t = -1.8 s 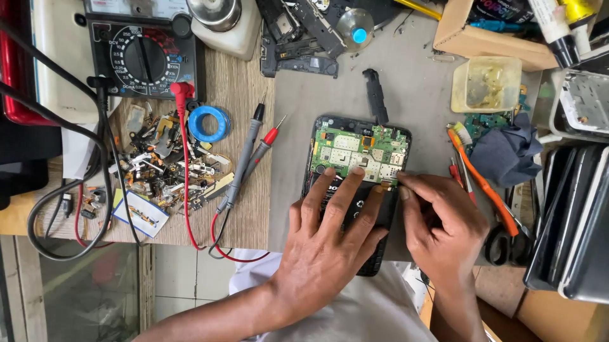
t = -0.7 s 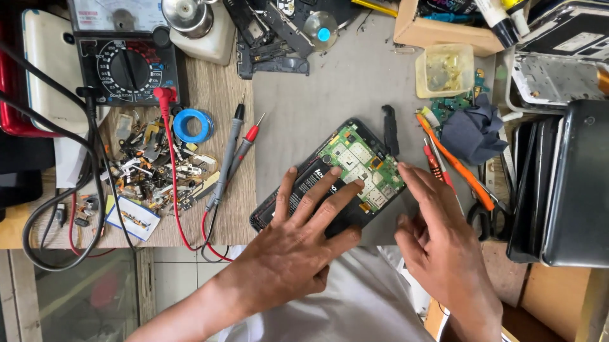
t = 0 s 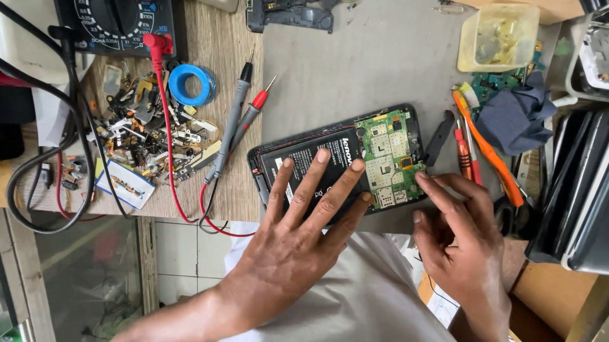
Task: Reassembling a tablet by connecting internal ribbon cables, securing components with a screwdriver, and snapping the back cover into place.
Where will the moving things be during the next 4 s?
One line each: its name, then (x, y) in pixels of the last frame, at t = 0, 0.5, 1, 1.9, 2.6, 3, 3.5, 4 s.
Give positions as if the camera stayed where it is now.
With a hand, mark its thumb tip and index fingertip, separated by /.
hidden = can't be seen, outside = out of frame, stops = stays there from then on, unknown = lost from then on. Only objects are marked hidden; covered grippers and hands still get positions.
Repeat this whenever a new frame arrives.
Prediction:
left hand: (339, 216)/(368, 195) (354, 223)/(372, 202) (345, 223)/(370, 201) (333, 213)/(370, 200) (337, 214)/(371, 200) (343, 214)/(370, 195) (342, 215)/(359, 183) (326, 210)/(355, 185)
right hand: (423, 210)/(422, 179) (423, 208)/(420, 179) (423, 206)/(420, 180) (401, 213)/(391, 201) (395, 211)/(386, 200) (397, 215)/(382, 204) (398, 216)/(383, 208) (390, 209)/(390, 202)

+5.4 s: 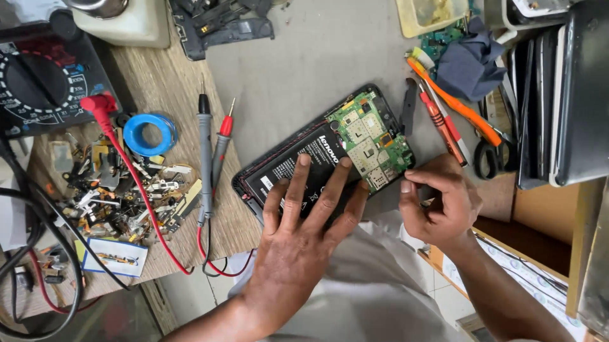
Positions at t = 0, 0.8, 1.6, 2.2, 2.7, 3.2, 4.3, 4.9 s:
opened Lenovo tablet: (325, 160) (338, 161) (332, 166) (341, 164) (334, 165) (333, 169) (331, 172) (331, 175)
black plastic cover strip: (408, 107) (408, 107) (408, 107) (408, 107) (399, 107) (403, 108) (394, 120) (390, 120)
left hand: (332, 215)/(362, 185) (364, 232)/(378, 192) (370, 234)/(375, 191) (363, 192)/(354, 145) (363, 195)/(354, 144) (384, 214)/(360, 139) (398, 182)/(359, 102) (384, 170)/(384, 106)
right hand: (409, 179)/(412, 174) (410, 182)/(402, 173) (391, 176)/(380, 148) (391, 177)/(392, 151) (403, 127)/(416, 98) (412, 132)/(416, 111) (399, 134)/(401, 124) (401, 133)/(395, 120)

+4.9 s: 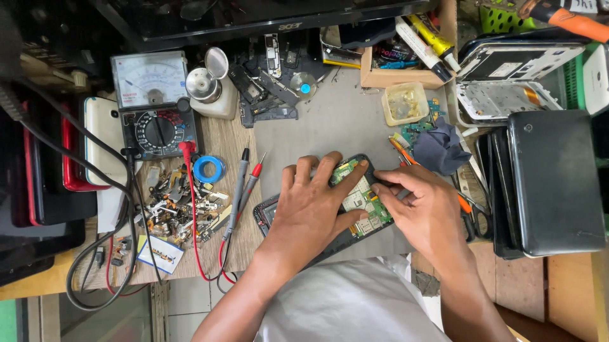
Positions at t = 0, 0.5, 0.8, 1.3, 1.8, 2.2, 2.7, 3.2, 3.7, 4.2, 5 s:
opened Lenovo tablet: (324, 211) (325, 208) (326, 206) (327, 206) (332, 209) (339, 208) (339, 209) (337, 216) (339, 215) (343, 194) (327, 179)
black plastic cover strip: (373, 178) (372, 177) (372, 177) (372, 177) (374, 178) (375, 177) (375, 177) (375, 184) (389, 198) (387, 206) (381, 212)
red precision screwdriver: (421, 192) (421, 192) (421, 192) (421, 192) (421, 192) (421, 192) (418, 182) (427, 180) (427, 178) (439, 208) (402, 244)
left hand: (365, 213)/(364, 165) (364, 212)/(364, 165) (364, 213)/(368, 175) (369, 221)/(368, 174) (356, 249)/(334, 174) (336, 268)/(326, 189) (325, 270)/(329, 196) (315, 271)/(337, 193) (296, 263)/(352, 190) (286, 179)/(372, 167) (376, 254)/(372, 240)
right hand: (379, 187)/(374, 177) (385, 188)/(377, 186) (382, 186)/(380, 190) (382, 184)/(384, 187) (372, 175)/(383, 181) (449, 126)/(450, 122) (419, 203)/(419, 187) (428, 193)/(423, 173) (431, 192)/(420, 175) (445, 219)/(430, 200) (408, 249)/(390, 238)

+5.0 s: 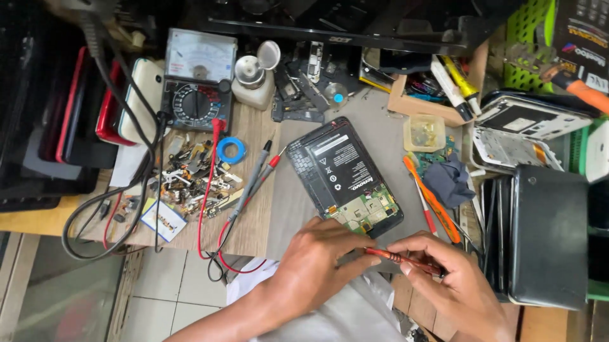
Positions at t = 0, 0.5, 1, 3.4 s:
red precision screwdriver: (400, 259) (396, 250) (390, 245) (417, 233)
left hand: (377, 260)/(375, 247) (365, 256)/(360, 234) (354, 243)/(355, 233) unknown
right hand: (405, 265)/(389, 252) (402, 260)/(389, 247) (399, 258)/(382, 243) (428, 228)/(457, 200)

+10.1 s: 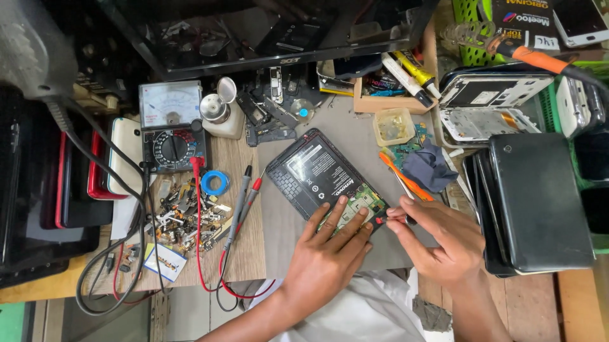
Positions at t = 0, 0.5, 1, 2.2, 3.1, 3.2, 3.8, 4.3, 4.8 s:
opened Lenovo tablet: (327, 187) (331, 189) (336, 189) (320, 200) (325, 192) stops
red precision screwdriver: (395, 219) (393, 223) hidden (387, 232) (383, 224) (381, 224) (380, 222) (392, 213) (404, 205)
left hand: (370, 244)/(369, 228) (375, 248)/(378, 229) (380, 250)/(382, 231) (390, 286)/(380, 229) (387, 276)/(379, 225) (388, 275)/(380, 223) (389, 272)/(380, 224) (374, 275)/(381, 224) (373, 279)/(378, 227)
right hand: (392, 216)/(403, 201) (396, 222)/(397, 206) (396, 224)/(394, 208) (402, 230)/(388, 197) (388, 220)/(393, 205) (385, 219)/(392, 204) (383, 226)/(383, 210) (396, 225)/(379, 212) (410, 214)/(420, 169)

